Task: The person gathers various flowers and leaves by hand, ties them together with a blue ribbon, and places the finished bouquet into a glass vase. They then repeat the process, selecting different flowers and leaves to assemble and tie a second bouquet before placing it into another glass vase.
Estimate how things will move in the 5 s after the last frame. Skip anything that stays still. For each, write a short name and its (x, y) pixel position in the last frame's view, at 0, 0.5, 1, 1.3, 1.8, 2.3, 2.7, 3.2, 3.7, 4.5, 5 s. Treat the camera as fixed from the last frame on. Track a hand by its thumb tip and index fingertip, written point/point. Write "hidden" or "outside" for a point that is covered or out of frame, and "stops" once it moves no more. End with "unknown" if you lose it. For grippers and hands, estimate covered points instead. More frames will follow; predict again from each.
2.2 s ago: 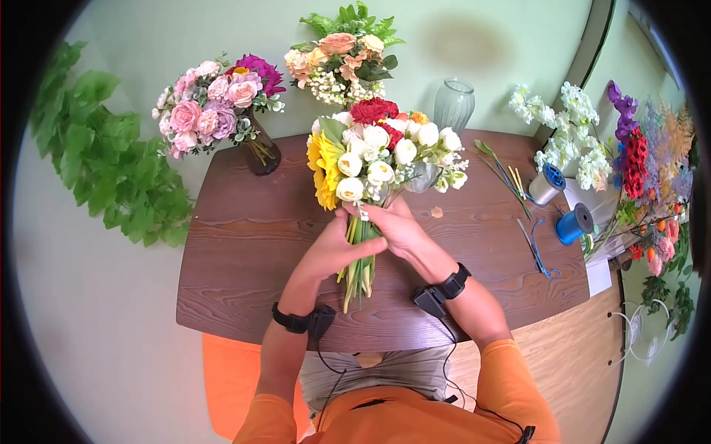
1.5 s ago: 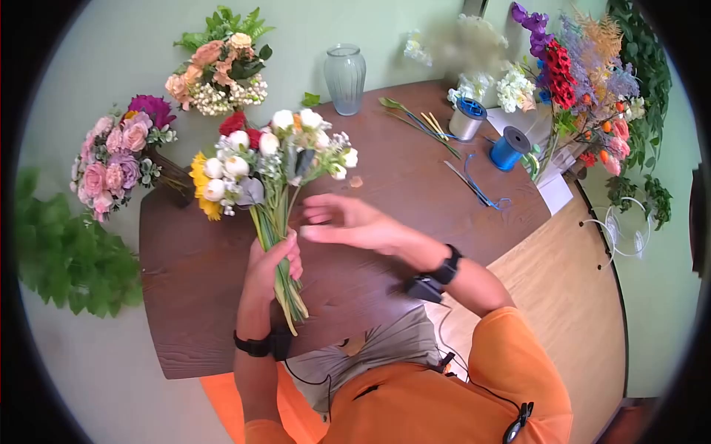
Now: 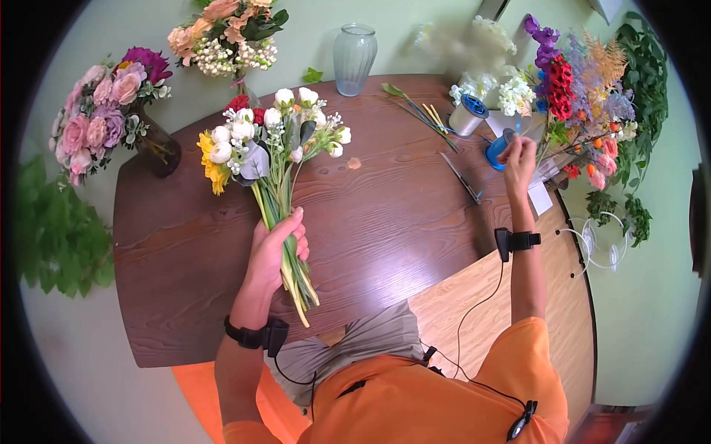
mixed bouquet with sunflower and white flowers: (272, 169) (269, 172) (249, 170) (262, 164) (263, 168) (269, 169) (275, 180) (272, 178) (264, 177) (258, 177) (263, 172)
piece of blue ribbon: (517, 131) (530, 85) (308, 203) (246, 192) (254, 200) (252, 195) (255, 207) (255, 204) (244, 202) (231, 205) (238, 200)
left hand: (299, 212)/(293, 218) (299, 210)/(296, 215) (286, 206)/(286, 209) (298, 216)/(292, 214) (296, 213)/(297, 215) (302, 218)/(303, 219) (308, 226)/(310, 224) (304, 214)/(305, 206) (291, 214)/(291, 212) (282, 207)/(267, 190) (301, 219)/(277, 197)
right hand: (512, 138)/(510, 143) (522, 105)/(516, 106) (313, 204)/(315, 206) (279, 192)/(282, 198) (296, 189)/(295, 190) (295, 188)/(278, 195) (273, 201)/(276, 206) (272, 202)/(272, 203) (268, 195)/(273, 203) (259, 198)/(270, 190) (261, 210)/(260, 201)

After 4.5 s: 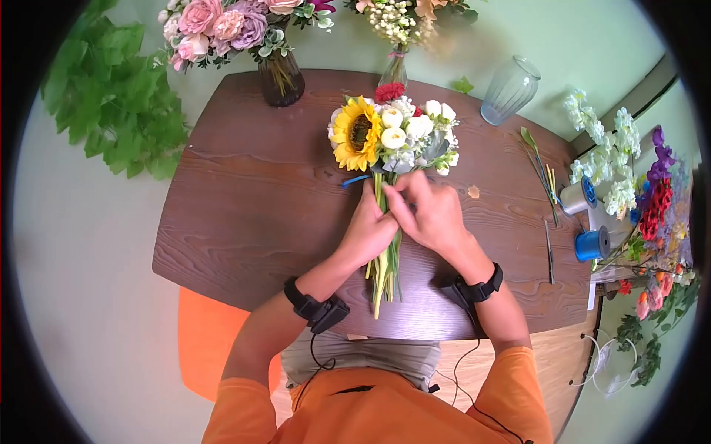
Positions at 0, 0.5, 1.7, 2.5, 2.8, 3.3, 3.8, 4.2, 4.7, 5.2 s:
mixed bouquet with sunflower and white flowers: (389, 161) (394, 158) (394, 160) (400, 155) (397, 154) (397, 156) (399, 153) (393, 163) (401, 162) (404, 155)
piece of blue ribbon: (360, 179) (362, 175) hidden hidden (352, 185) (359, 170) (355, 177) (374, 191) (402, 180) (398, 184)
left hand: (401, 203)/(391, 178) (411, 223)/(395, 189) (415, 225)/(400, 194) (418, 221)/(412, 200) (416, 217)/(412, 196) (415, 220)/(409, 204) (414, 223)/(409, 206) (413, 209)/(401, 183) (415, 211)/(396, 192) (413, 208)/(382, 172)
right hand: (393, 188)/(407, 185) (381, 196)/(382, 186) (373, 198)/(373, 182) (372, 188)/(374, 189) (371, 193)/(373, 188) (372, 190)/(377, 186) (371, 190)/(376, 185) (378, 194)/(384, 195) (399, 182)/(406, 192) (407, 175)/(412, 187)

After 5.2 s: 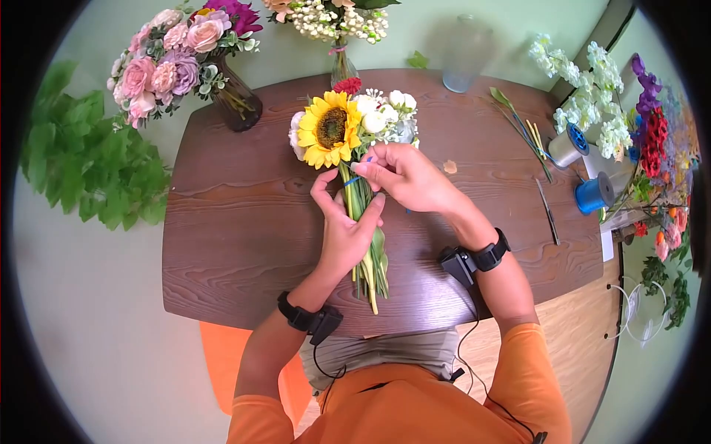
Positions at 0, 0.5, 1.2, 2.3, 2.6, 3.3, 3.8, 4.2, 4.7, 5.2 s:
mixed bouquet with sunflower and white flowers: (354, 150) (347, 154) (350, 154) (357, 156) (355, 157) (372, 164) stops
piece of blue ribbon: (352, 181) (348, 181) (363, 177) (366, 176) (366, 182) (368, 196) (376, 185) (355, 173) (364, 153) (354, 167)
left hand: (379, 200)/(339, 172) (374, 194)/(353, 175) (373, 190)/(363, 181) (373, 196)/(365, 179) (363, 187)/(368, 180) (353, 185)/(359, 176) (324, 167)/(331, 171) (339, 178)/(346, 163) (344, 170)/(350, 157) (331, 156)/(338, 142)
right hand: (358, 170)/(368, 180) (363, 170)/(370, 174) (360, 168)/(367, 175) (358, 186)/(353, 180) (371, 177)/(365, 171) (377, 196)/(366, 185) (363, 175)/(362, 178) stops

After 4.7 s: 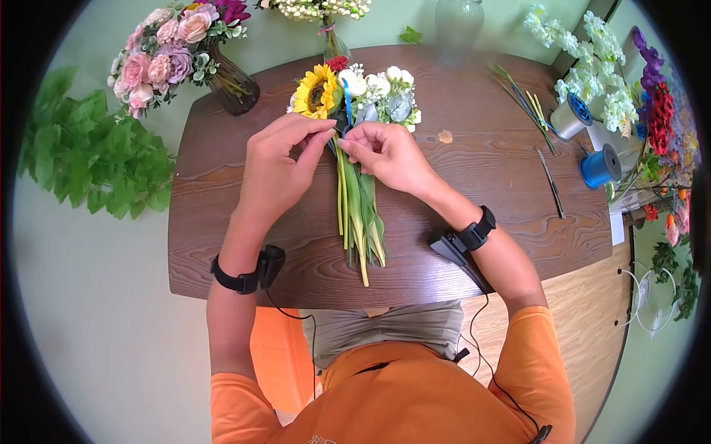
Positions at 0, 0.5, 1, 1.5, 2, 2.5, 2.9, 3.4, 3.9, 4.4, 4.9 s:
piece of blue ribbon: (347, 120) (337, 133) (346, 135) (354, 137) (351, 138) (357, 143) (335, 145) stops
left hand: (325, 135)/(330, 122) (310, 121)/(315, 108) (353, 131)/(361, 117) (350, 148)/(356, 131) (337, 170)/(337, 163) (348, 162)/(343, 157) (339, 151)/(339, 141) (328, 148)/(328, 134) (327, 162)/(320, 161) (344, 159)/(339, 158) (338, 148)/(340, 138)

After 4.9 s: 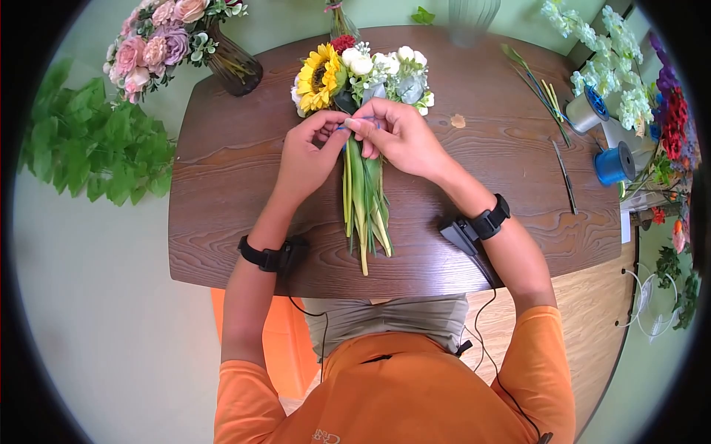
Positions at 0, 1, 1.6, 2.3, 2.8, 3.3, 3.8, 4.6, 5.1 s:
piece of blue ribbon: (343, 128) (343, 132) (347, 128) (360, 126) (354, 132) (354, 136) (339, 108) (345, 127) (349, 122)
left hand: (344, 130)/(346, 119) (325, 129)/(329, 117) (334, 131)/(324, 154) (309, 113)/(299, 132) (309, 101)/(303, 118) (331, 110)/(320, 125) (357, 115)/(359, 120) (334, 114)/(332, 115) (332, 108)/(316, 120)
right hand: (354, 125)/(353, 130) (353, 125)/(353, 129) (354, 124)/(355, 130) (400, 124)/(397, 129) (395, 115)/(390, 122) (392, 116)/(386, 121) (372, 120)/(370, 118) (366, 116)/(366, 118) (374, 113)/(373, 116)

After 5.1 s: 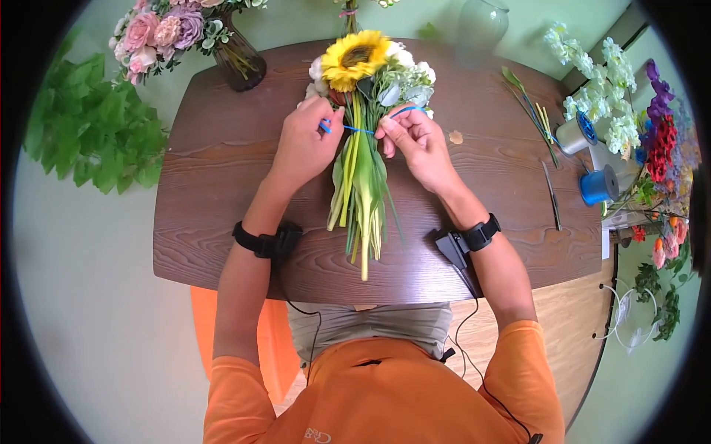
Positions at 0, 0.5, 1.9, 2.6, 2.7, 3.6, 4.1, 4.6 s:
piece of blue ribbon: (360, 130) (355, 136) (358, 135) (343, 129) (345, 127) (377, 118) (379, 119) (383, 127)
left hand: (345, 114)/(327, 124) (345, 121)/(332, 131) (340, 119)/(329, 125) (319, 115)/(303, 130) (327, 112)/(309, 126) (352, 138)/(361, 131) stops
right hand: (385, 123)/(383, 126) (378, 128)/(374, 131) (364, 131)/(361, 134) (357, 134)/(363, 133) (359, 134)/(365, 136) (365, 133)/(364, 134) stops

